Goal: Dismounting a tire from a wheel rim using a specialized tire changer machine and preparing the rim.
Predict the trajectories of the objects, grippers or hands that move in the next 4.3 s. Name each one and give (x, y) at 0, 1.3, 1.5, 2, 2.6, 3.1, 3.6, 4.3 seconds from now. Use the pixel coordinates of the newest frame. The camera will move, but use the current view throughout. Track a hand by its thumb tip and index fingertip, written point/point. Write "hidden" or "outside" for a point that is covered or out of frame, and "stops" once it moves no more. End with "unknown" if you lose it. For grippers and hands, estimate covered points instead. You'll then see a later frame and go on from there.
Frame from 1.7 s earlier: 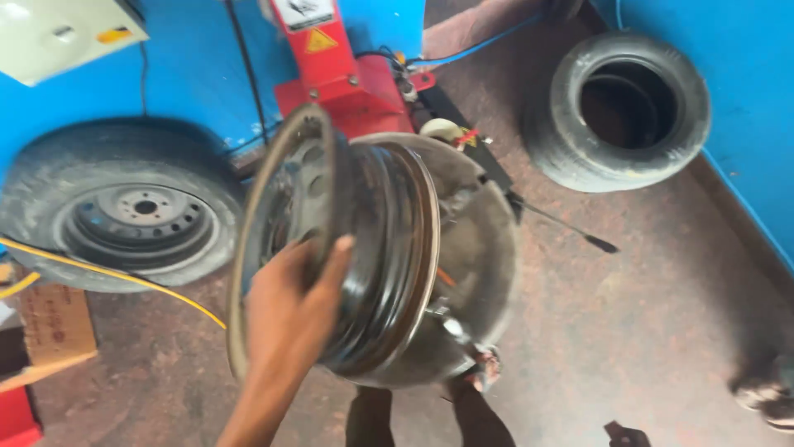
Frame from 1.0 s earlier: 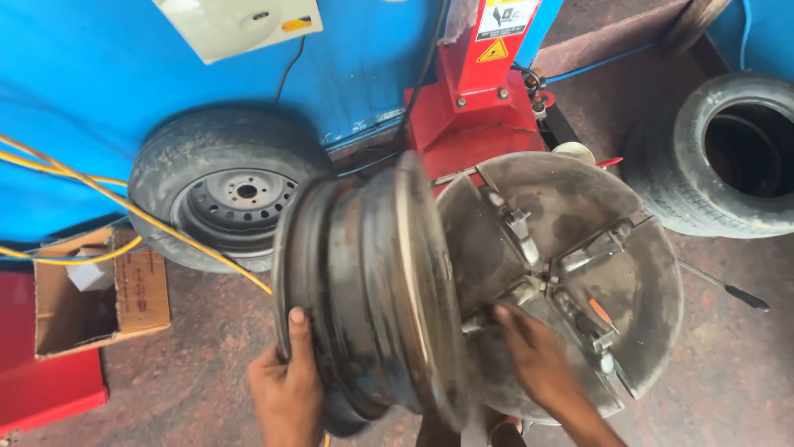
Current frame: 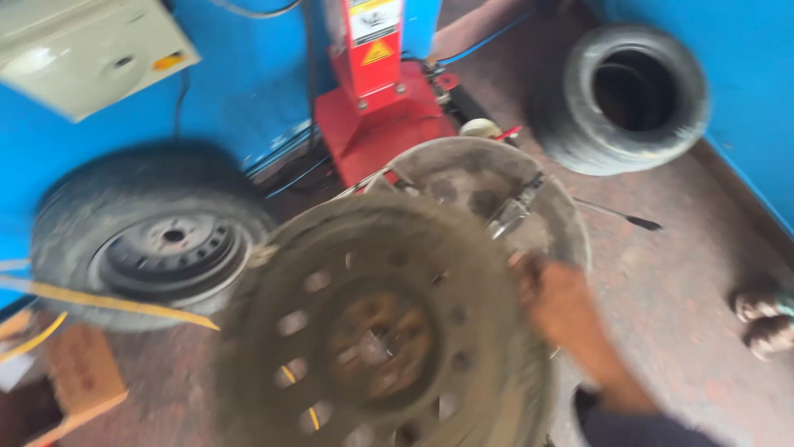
steel wheel rim: (378, 341) (455, 234) (465, 229) (467, 225) (472, 222) (464, 228) (454, 232) (462, 220)
round metal tire changer turntable: (469, 255) (469, 255) (469, 255) (469, 255) (469, 255) (469, 255) (469, 255) (477, 238)
right hand: (514, 262)/(523, 269) (536, 311)/(532, 310) (531, 312)/(527, 312) (549, 275)/(566, 270) (544, 283)/(566, 280) (523, 305)/(552, 300) (533, 291)/(562, 292) (530, 237)/(550, 224)

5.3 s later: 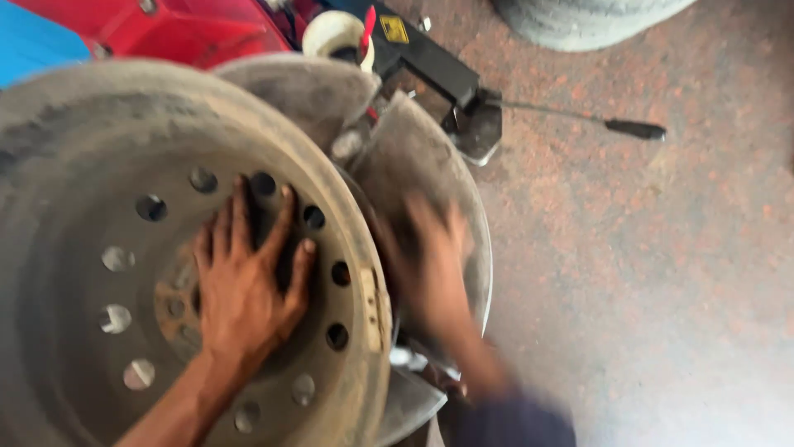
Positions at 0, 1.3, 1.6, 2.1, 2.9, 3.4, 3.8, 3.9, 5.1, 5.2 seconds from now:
steel wheel rim: (189, 267) (185, 262) (186, 260) (193, 260) (175, 249) (182, 248) (197, 253) (197, 248) (195, 246) (197, 238)
round metal tire changer turntable: (304, 255) (301, 266) (304, 261) (304, 261) (290, 261) (292, 266) (303, 267) (303, 267) (308, 282) (310, 270)
left hand: (306, 245)/(289, 190) (314, 243)/(270, 179) (313, 243)/(272, 178) (312, 249)/(268, 185) (295, 243)/(238, 174) (303, 266)/(258, 189) (308, 265)/(264, 190) (308, 264)/(263, 189) (292, 248)/(227, 174) (297, 254)/(237, 178)
right hand: (387, 250)/(415, 219) (382, 258)/(405, 230) (381, 313)/(405, 282) (385, 264)/(413, 240) (379, 265)/(402, 248) (384, 239)/(410, 214) (387, 254)/(421, 231) (386, 262)/(419, 239) (396, 269)/(415, 255) (395, 227)/(419, 207)

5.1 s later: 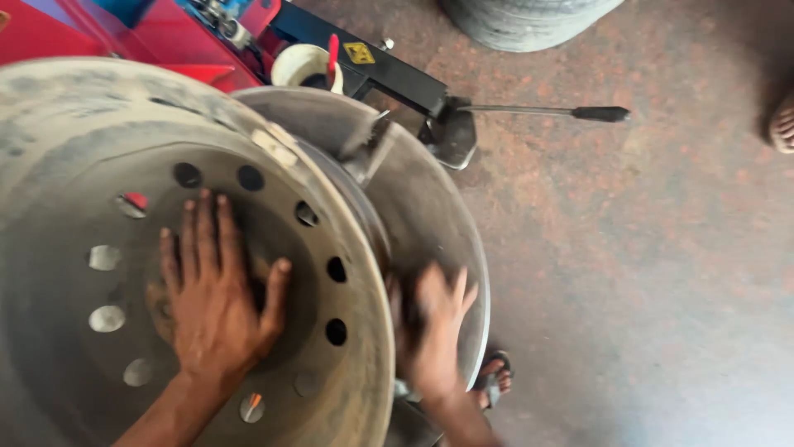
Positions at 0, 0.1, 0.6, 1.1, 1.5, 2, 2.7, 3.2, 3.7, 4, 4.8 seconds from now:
round metal tire changer turntable: (300, 279) (300, 268) (290, 278) (291, 280) (291, 280) (291, 280) (286, 282) (280, 278) (285, 280) (285, 280) (277, 277)
small dark abrasive pad: hidden hidden hidden (408, 319) (423, 310) (419, 306) hidden hidden hidden hidden hidden
left hand: (283, 255)/(212, 192) (288, 261)/(222, 195) (297, 282)/(256, 201) (295, 283)/(268, 206) (298, 283)/(270, 206) (294, 275)/(267, 197) (272, 249)/(224, 200) (282, 265)/(251, 207) (281, 264)/(253, 204) (284, 267)/(259, 206) (279, 252)/(218, 200)
right hand: (387, 266)/(404, 250) (381, 225)/(401, 203) (398, 273)/(415, 253) (392, 309)/(400, 308) (400, 294)/(405, 302) (404, 305)/(422, 298) (399, 278)/(411, 282) (382, 218)/(398, 224) (396, 295)/(407, 277) (405, 251)/(407, 240) (388, 248)/(403, 231)

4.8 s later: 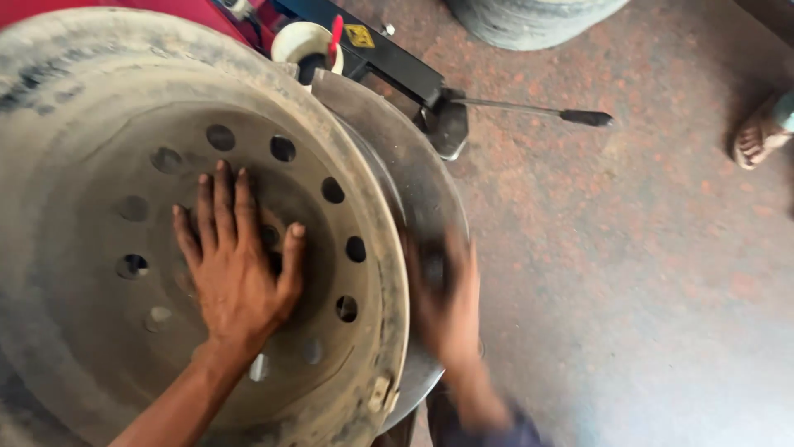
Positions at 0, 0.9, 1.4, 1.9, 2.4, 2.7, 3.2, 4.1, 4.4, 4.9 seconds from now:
steel wheel rim: (201, 242) (218, 240) (221, 236) (234, 240) (228, 236) (213, 242) (201, 236) (207, 249) (201, 249) (207, 247)
round metal tire changer turntable: (295, 255) (304, 244) (313, 257) (313, 257) (313, 257) (313, 257) (297, 242) (297, 250) (293, 246) (302, 237)
left hand: (299, 231)/(240, 175) (310, 256)/(290, 191) (315, 251)/(297, 188) (321, 243)/(305, 183) (320, 249)/(305, 190) (316, 246)/(300, 182) (310, 241)/(298, 177) (293, 220)/(241, 171) (296, 227)/(255, 171) (304, 235)/(279, 174)
right hand: (402, 235)/(417, 219) (403, 194)/(422, 179) (416, 231)/(425, 225) (393, 374)/(442, 360) (428, 245)/(457, 237) (424, 233)/(446, 214) (391, 157)/(408, 143) (418, 217)/(433, 211) (413, 204)/(430, 193) (403, 168)/(422, 158)

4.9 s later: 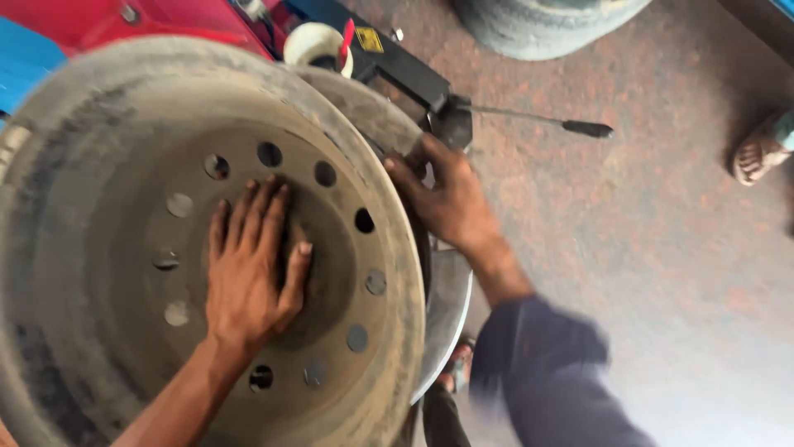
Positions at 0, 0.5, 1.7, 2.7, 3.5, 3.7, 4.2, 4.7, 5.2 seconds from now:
steel wheel rim: (208, 251) (216, 242) (216, 233) (217, 259) (229, 234) (224, 230) (208, 238) (208, 238) (216, 250)
round metal tire changer turntable: (300, 242) (299, 240) (298, 228) (300, 257) (309, 218) (304, 223) stops
small dark abrasive pad: hidden hidden hidden (454, 314) (455, 256) (455, 242) (445, 247) hidden hidden
left hand: (303, 240)/(279, 181) (300, 233)/(280, 178) (307, 266)/(316, 205) (308, 246)/(293, 183) (313, 245)/(289, 188) (311, 248)/(293, 184) (197, 205)/(228, 200) (126, 301)/(131, 225) (306, 213)/(260, 165)
right hand: (400, 175)/(420, 165) (419, 240)/(431, 252) (412, 212)/(427, 194) (422, 302)/(435, 284) (404, 212)/(417, 201) (412, 239)/(427, 222) (416, 272)/(418, 258) (411, 208)/(421, 189) (403, 213)/(416, 195)

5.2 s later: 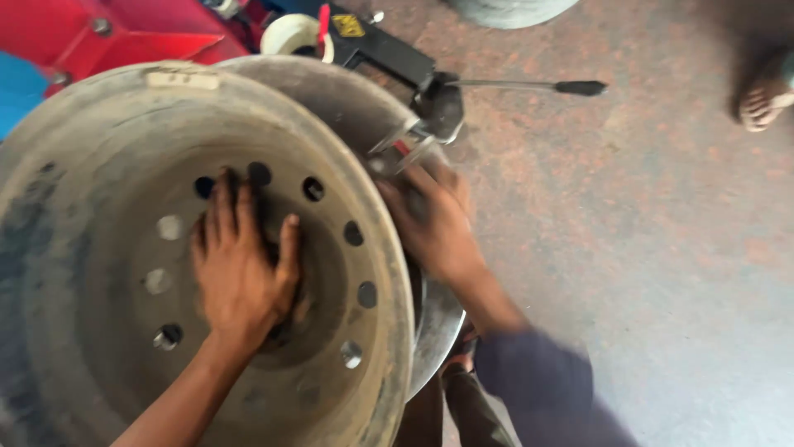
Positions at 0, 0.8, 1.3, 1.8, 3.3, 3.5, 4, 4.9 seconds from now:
steel wheel rim: (205, 267) (200, 258) (193, 266) (189, 272) (194, 249) (194, 251) (187, 256) (199, 247)
left hand: (290, 220)/(239, 176) (292, 212)/(243, 169) (300, 222)/(250, 171) (307, 239)/(276, 176) (314, 249)/(305, 182) (314, 252)/(307, 184) (306, 255)/(315, 195) (269, 208)/(234, 160)
right hand: (392, 210)/(403, 189) (414, 262)/(425, 245) (409, 240)/(429, 217) (402, 235)/(417, 213) (401, 261)/(411, 244) (391, 215)/(398, 201) (390, 245)/(399, 230) (387, 214)/(394, 192)

